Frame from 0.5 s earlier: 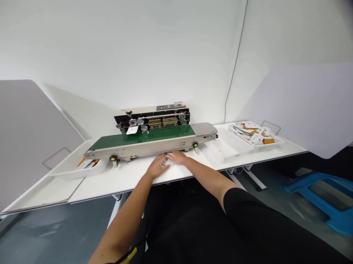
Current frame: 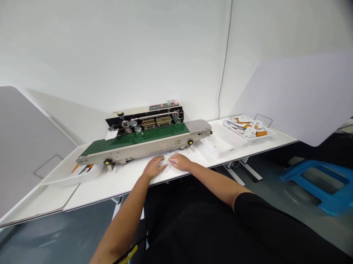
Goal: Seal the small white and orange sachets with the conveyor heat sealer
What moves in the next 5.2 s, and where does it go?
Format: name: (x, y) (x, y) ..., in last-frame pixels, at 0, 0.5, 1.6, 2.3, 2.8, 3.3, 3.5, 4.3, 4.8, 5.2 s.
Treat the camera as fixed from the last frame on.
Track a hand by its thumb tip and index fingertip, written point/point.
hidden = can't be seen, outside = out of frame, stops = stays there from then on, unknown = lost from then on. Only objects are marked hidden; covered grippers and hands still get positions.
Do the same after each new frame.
small white sachet: hidden hidden (164, 165) (179, 119) (167, 124) (158, 130) stops
small white sachet: hidden hidden hidden (162, 166) (162, 166) (162, 166) (158, 161) (162, 158) (163, 159) (180, 114)
left hand: (166, 165)/(165, 159) (164, 163)/(164, 158) (161, 162)/(159, 159) (159, 160)/(158, 157) (158, 161)/(159, 159) (160, 162)/(160, 160) (156, 162)/(158, 159) (159, 161)/(159, 157) (156, 158)/(154, 155) (157, 159)/(156, 157)
right hand: (170, 164)/(167, 161) (172, 161)/(172, 160) (169, 162)/(167, 161) (181, 123)/(180, 119) (172, 126)/(170, 124) (164, 142)/(161, 139) (160, 163)/(158, 157) (165, 161)/(162, 156) (167, 157)/(165, 155) (184, 118)/(183, 114)

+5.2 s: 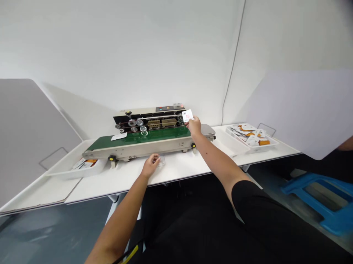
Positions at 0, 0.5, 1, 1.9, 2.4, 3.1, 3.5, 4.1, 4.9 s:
small white sachet: (188, 116) (184, 120) (173, 126) (170, 123) (153, 127) (153, 127) (153, 127) (153, 127) hidden
small white sachet: (162, 163) (162, 163) (162, 163) (162, 163) (166, 161) (163, 158) (167, 152) (186, 120) (185, 123)
right hand: (189, 121)/(188, 117) (183, 125)/(182, 122) (175, 128)/(174, 126) (174, 125)/(175, 123) (168, 161)/(165, 156) (168, 161)/(167, 162) (170, 150)/(170, 151) (192, 121)/(190, 122) (193, 124)/(192, 124)

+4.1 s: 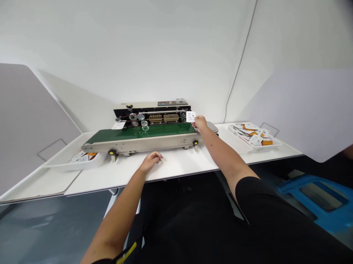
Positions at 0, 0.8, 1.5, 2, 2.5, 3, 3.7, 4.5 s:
small white sachet: (191, 117) (191, 119) (166, 116) (166, 116) (166, 116) (166, 116) (166, 116) hidden
handful of white and orange sachets: hidden hidden hidden hidden hidden hidden (245, 127) (258, 122)
right hand: (195, 118)/(193, 119) (196, 121)/(195, 120) (220, 117)/(220, 113) (214, 139)/(213, 137) (241, 125)/(241, 121) (242, 137)/(247, 128) (244, 133)/(243, 129) (261, 121)/(265, 116)

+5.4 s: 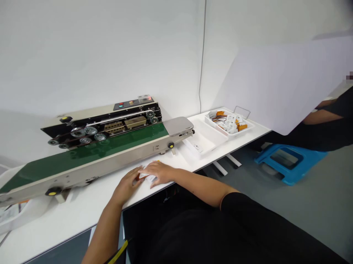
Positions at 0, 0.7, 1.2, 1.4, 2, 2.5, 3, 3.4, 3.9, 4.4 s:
small white sachet: hidden hidden (145, 168) (134, 168) (141, 126) (108, 141) stops
small orange sachet: hidden (146, 172) (147, 172) (147, 173) (146, 173) (146, 174) (143, 175) (143, 178) (147, 183) (147, 184)
left hand: (143, 179)/(143, 169) (143, 180)/(142, 168) (142, 181)/(143, 172) (142, 181)/(143, 173) (141, 181)/(143, 174) (145, 182)/(143, 170) (142, 183)/(141, 171) (137, 182)/(142, 178) (139, 186)/(139, 183) (137, 186)/(135, 185)
right hand: (150, 183)/(139, 172) (156, 165)/(152, 164) (158, 162)/(159, 159) (160, 153)/(158, 151) (159, 125)/(157, 124) (146, 166)/(141, 160) (150, 177)/(145, 169) (150, 175)/(146, 176) (151, 180)/(145, 176) (150, 182)/(147, 177)

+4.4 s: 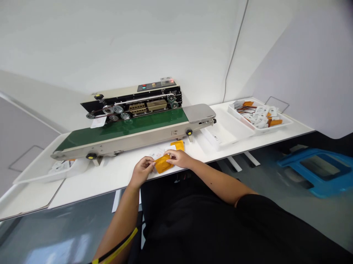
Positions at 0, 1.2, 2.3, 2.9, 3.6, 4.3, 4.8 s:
small orange sachet: (163, 164) (179, 103) (147, 111) (147, 111) (147, 111) (147, 111) hidden
small white sachet: (156, 155) (156, 155) (156, 157) (161, 159) (182, 103) (175, 106) (133, 114)
left hand: (155, 163)/(153, 162) (153, 162)/(153, 160) (151, 159)/(153, 157) (156, 166)/(158, 161) (155, 165)/(157, 161) (155, 166)/(157, 162) (162, 171)/(162, 166)
right hand: (167, 161)/(163, 157) (183, 105)/(182, 103) (164, 159)/(160, 154) (167, 156)/(165, 154) (185, 100)/(188, 95) (179, 101)/(182, 98) (169, 157)/(165, 150)

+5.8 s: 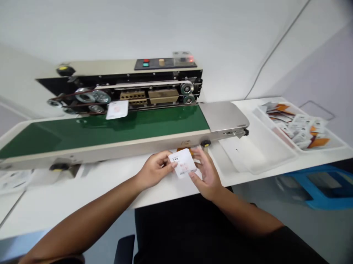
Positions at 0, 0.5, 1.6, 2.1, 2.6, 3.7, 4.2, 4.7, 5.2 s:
small white sachet: (183, 163) (212, 95) (154, 108) (154, 108) (154, 108) (154, 108) (154, 108) hidden hidden
small orange sachet: (185, 150) (185, 150) (180, 161) (181, 165) (180, 161) (182, 156) (215, 103) (185, 100) (185, 100)
left hand: (178, 165)/(176, 165) (176, 167)/(179, 166) (170, 157)/(174, 159) (174, 164)/(177, 158) (168, 158)/(175, 159) (176, 156)/(176, 150) (158, 172)/(161, 168) (160, 206)/(174, 208) unknown
right hand: (187, 175)/(192, 151) (216, 101)/(214, 100) (181, 167)/(175, 156) (187, 163)/(178, 158) (185, 161)/(179, 158) (194, 160)/(188, 150) (226, 107)/(223, 102) (201, 99)/(200, 96) (210, 147)/(202, 141)

